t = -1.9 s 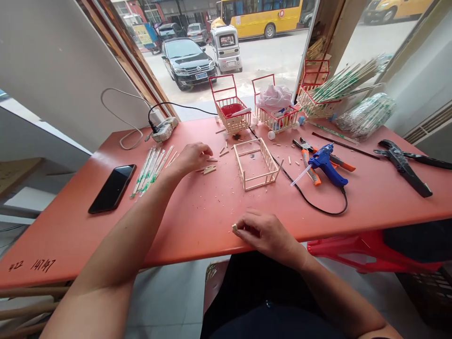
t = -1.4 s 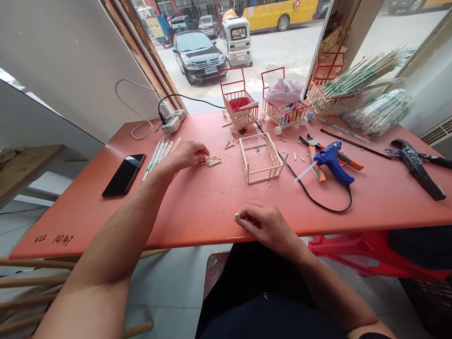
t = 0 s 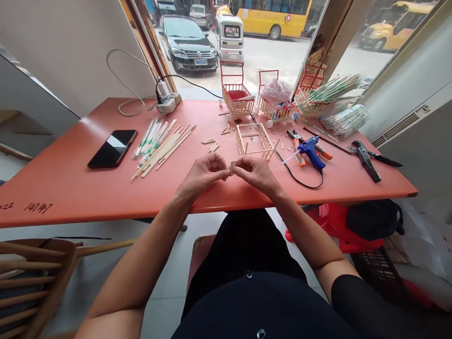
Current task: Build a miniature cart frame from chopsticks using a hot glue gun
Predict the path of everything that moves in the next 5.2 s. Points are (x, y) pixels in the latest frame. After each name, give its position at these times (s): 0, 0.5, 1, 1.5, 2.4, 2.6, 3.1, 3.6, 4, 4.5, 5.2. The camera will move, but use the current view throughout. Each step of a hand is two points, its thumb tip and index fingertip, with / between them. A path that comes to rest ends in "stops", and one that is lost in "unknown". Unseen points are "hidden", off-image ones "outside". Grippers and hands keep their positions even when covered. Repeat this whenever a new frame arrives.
short chopstick piece: (233, 168) (237, 171) (238, 174) (239, 175) (237, 174) (237, 173) (243, 171) (250, 168) (255, 166) (254, 162) hidden
short chopstick piece: (230, 169) (235, 172) (236, 177) (237, 177) (234, 175) (235, 173) (236, 177) (236, 180) (223, 162) (221, 160) hidden
left hand: (238, 173)/(224, 170) (233, 174)/(234, 170) (237, 172)/(236, 173) (237, 173)/(236, 176) (234, 175)/(235, 174) (236, 175)/(237, 173) (237, 173)/(237, 176) (237, 173)/(237, 175) (224, 157)/(224, 157) (221, 154)/(223, 151) (245, 162)/(246, 162)
right hand: (230, 168)/(232, 172) (236, 171)/(237, 175) (234, 175)/(237, 180) (233, 175)/(237, 179) (234, 175)/(236, 180) (234, 176)/(235, 180) (237, 177)/(236, 180) (236, 177)/(237, 180) (253, 164)/(252, 167) (254, 161)/(251, 163) (249, 159)/(248, 162)

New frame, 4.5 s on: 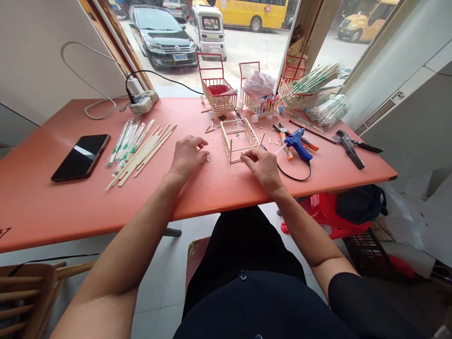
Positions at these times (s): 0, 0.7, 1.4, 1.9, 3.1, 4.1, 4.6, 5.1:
left hand: (206, 153)/(209, 149) (233, 159)/(233, 159) (235, 151)/(235, 155) (237, 150)/(234, 155) (238, 151)/(235, 154) (238, 152)/(235, 156) stops
right hand: (241, 157)/(239, 159) (236, 156)/(235, 159) (237, 148)/(237, 153) (237, 147)/(237, 152) (238, 149)/(236, 154) stops

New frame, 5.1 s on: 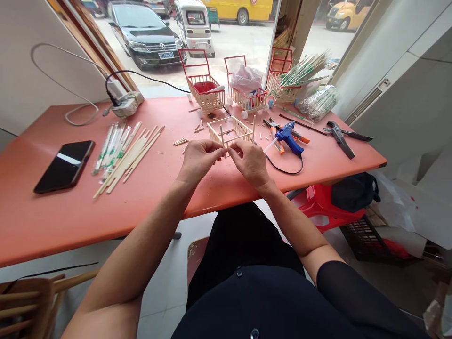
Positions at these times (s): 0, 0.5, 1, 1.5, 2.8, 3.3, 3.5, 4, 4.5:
left hand: (231, 150)/(226, 154) (232, 150)/(225, 154) (230, 151)/(226, 154) (229, 152)/(226, 154) (227, 151)/(225, 154) (220, 153)/(220, 156) (220, 156)/(221, 159) (221, 162)/(222, 161) (233, 170)/(234, 167)
right hand: (229, 148)/(228, 152) (228, 148)/(227, 153) (229, 149)/(228, 154) (229, 148)/(229, 154) (237, 146)/(235, 151) (242, 150)/(241, 155) (242, 153)/(242, 158) (232, 162)/(234, 168) (242, 159)/(240, 163)

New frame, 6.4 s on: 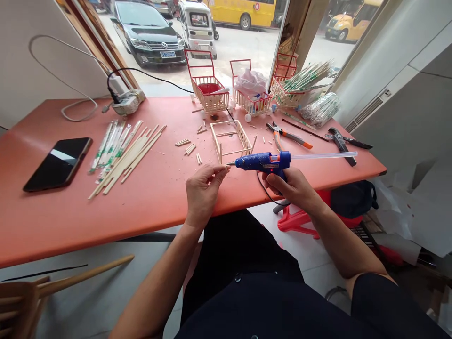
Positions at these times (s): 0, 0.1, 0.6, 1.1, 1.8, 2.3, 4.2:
left hand: (228, 169)/(230, 170) (227, 169)/(230, 171) (227, 169)/(230, 171) (227, 169)/(230, 172) (227, 169)/(230, 171) (227, 170)/(229, 170) (328, 214)/(332, 224)
right hand: (264, 173)/(266, 186) (264, 173)/(268, 186) (263, 174)/(275, 186) (260, 175)/(275, 187) (261, 174)/(278, 186) (263, 173)/(279, 186) (295, 189)/(274, 188)

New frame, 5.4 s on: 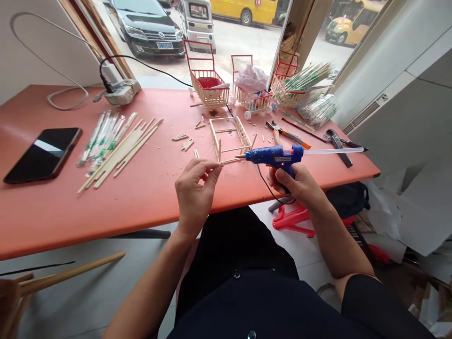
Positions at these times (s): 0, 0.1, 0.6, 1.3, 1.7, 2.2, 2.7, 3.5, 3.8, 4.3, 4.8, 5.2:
blue hot glue gun: (277, 156) (275, 156) (264, 158) (264, 158) stops
right hand: (271, 168)/(272, 182) (273, 169)/(272, 182) (260, 170)/(264, 179) (259, 172)/(267, 182) (259, 170)/(266, 180) (257, 173)/(266, 183) (257, 172)/(270, 183) (255, 173)/(271, 185) stops

